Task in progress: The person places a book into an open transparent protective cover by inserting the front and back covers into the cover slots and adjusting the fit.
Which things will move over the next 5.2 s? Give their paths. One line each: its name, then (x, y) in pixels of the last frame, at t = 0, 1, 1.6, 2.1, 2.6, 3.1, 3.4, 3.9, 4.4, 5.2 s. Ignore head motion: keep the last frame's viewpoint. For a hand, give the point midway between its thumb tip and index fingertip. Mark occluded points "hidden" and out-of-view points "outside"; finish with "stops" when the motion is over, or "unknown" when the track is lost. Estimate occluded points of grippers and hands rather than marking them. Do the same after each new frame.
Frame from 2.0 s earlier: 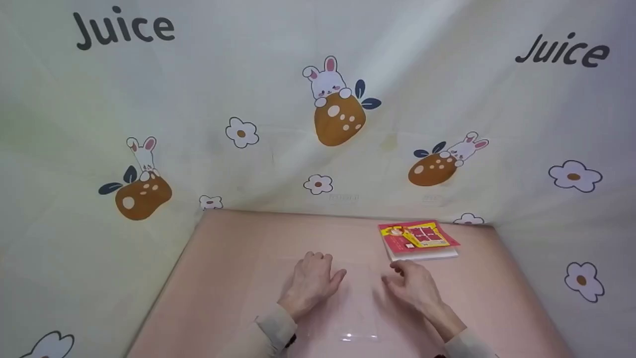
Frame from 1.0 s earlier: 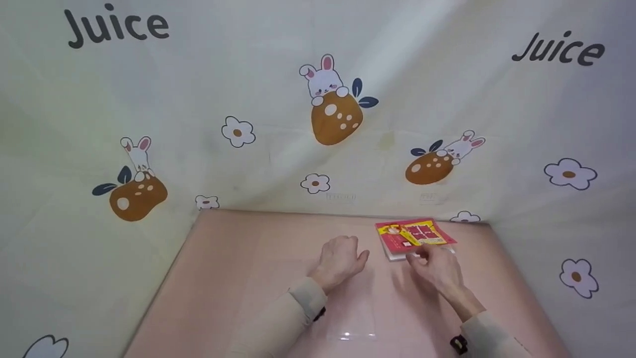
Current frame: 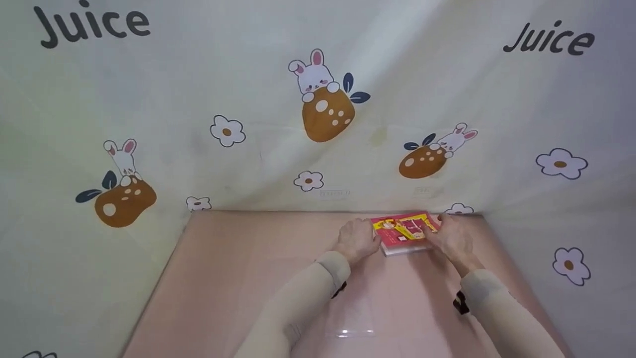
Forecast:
pink and yellow book: (405, 233) (405, 232) (406, 232) (410, 232) (409, 236) (413, 229) (417, 227) (423, 228) (420, 237) (398, 239)
left hand: (370, 239) (374, 236) (383, 241) (383, 235) (382, 223) (387, 218) (390, 218) (392, 225) (395, 240) (374, 243)
right hand: (428, 228) (425, 240) (424, 246) (425, 246) (426, 248) (434, 244) (439, 242) (437, 232) (434, 234) (412, 230)

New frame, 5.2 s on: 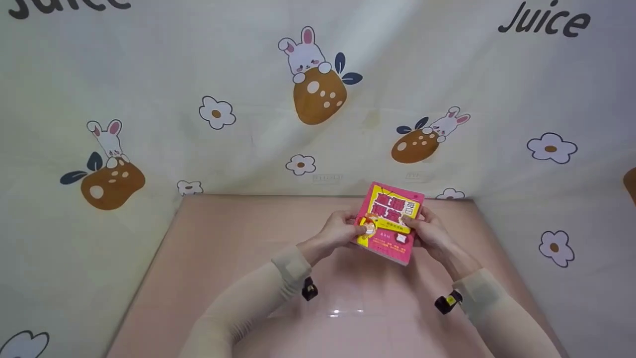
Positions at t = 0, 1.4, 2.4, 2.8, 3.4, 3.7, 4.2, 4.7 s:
pink and yellow book: (389, 222) (337, 257) (332, 272) stops
left hand: (365, 225) (314, 267) (308, 282) (317, 277) (334, 267) (331, 258) (318, 268) (314, 269)
right hand: (402, 212) (350, 244) (344, 260) (347, 262) (341, 248) (330, 244) (319, 245) (307, 244)

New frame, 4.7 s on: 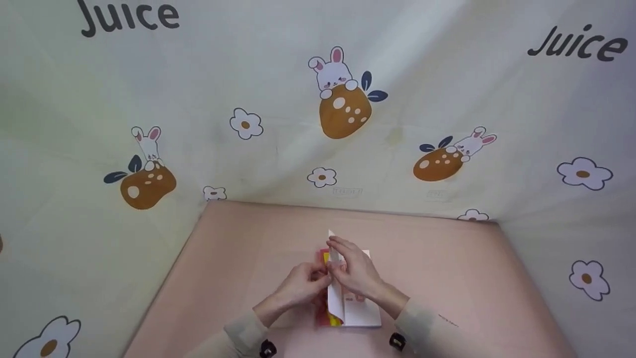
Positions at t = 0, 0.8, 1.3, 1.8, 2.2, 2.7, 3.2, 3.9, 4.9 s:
pink and yellow book: (348, 286) (342, 286) (340, 288) (339, 288) (337, 287) (336, 287) (336, 288) (332, 288) (325, 288)
transparent plastic book cover: (313, 289) (301, 290) (297, 291) (297, 291) (298, 290) (297, 289) (300, 290) (302, 289) hidden
left hand: (330, 281) (287, 276) (287, 285) (284, 282) (287, 284) (292, 291) (294, 295) (294, 297) (295, 290)
right hand: (325, 256) (310, 261) (307, 266) (304, 272) (300, 273) (299, 279) (303, 284) (308, 285) (310, 284)

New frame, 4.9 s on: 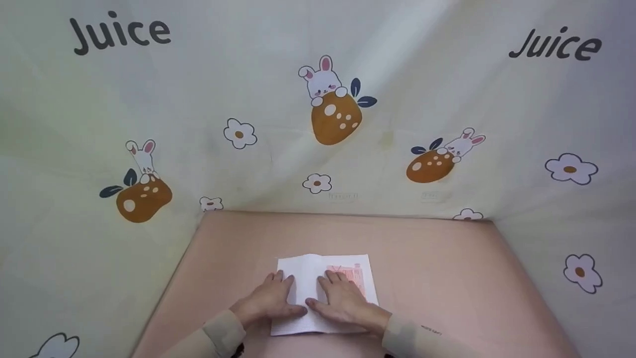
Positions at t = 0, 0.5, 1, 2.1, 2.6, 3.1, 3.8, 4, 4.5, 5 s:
left hand: (294, 297) (321, 294) (338, 315) (340, 313) (349, 279) (343, 273) (337, 268) (335, 268) (323, 268) (301, 274)
right hand: (309, 290) (350, 273) (364, 276) (363, 269) (353, 258) (345, 259) (340, 263) (339, 264) (339, 270) (340, 273)

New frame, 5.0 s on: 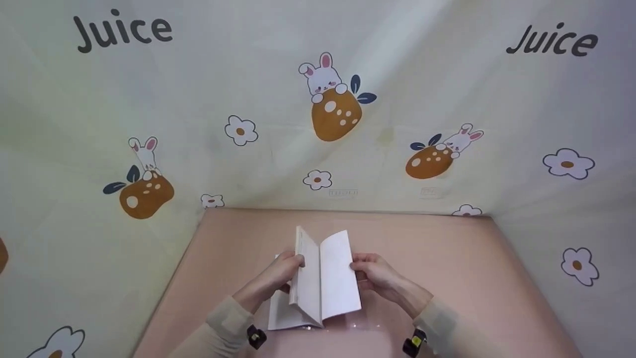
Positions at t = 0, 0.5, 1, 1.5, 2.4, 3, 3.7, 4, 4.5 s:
pink and yellow book: (318, 279) (317, 280) (315, 284) (314, 285) (310, 285) (307, 284) stops
transparent plastic book cover: (364, 315) (364, 315) (364, 315) (364, 315) (364, 315) (364, 315) (355, 311) (353, 308) (349, 297)
left hand: (302, 269) (291, 273) (278, 285) (272, 290) (321, 265) (339, 267) (337, 276) (337, 281) (337, 289)
right hand: (340, 268) (343, 274) (343, 274) (345, 275) (331, 272) (326, 271) (335, 274) stops

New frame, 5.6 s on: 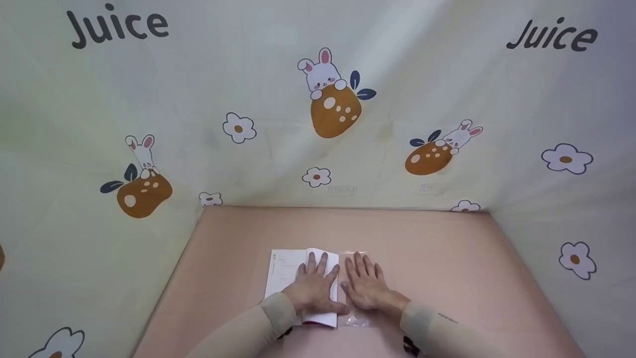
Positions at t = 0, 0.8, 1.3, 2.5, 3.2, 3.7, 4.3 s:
pink and yellow book: (303, 286) (305, 287) (306, 287) (308, 287) (314, 287) stops
left hand: (341, 289) (336, 307) (337, 305) (322, 271) (335, 272) (342, 282) (346, 276)

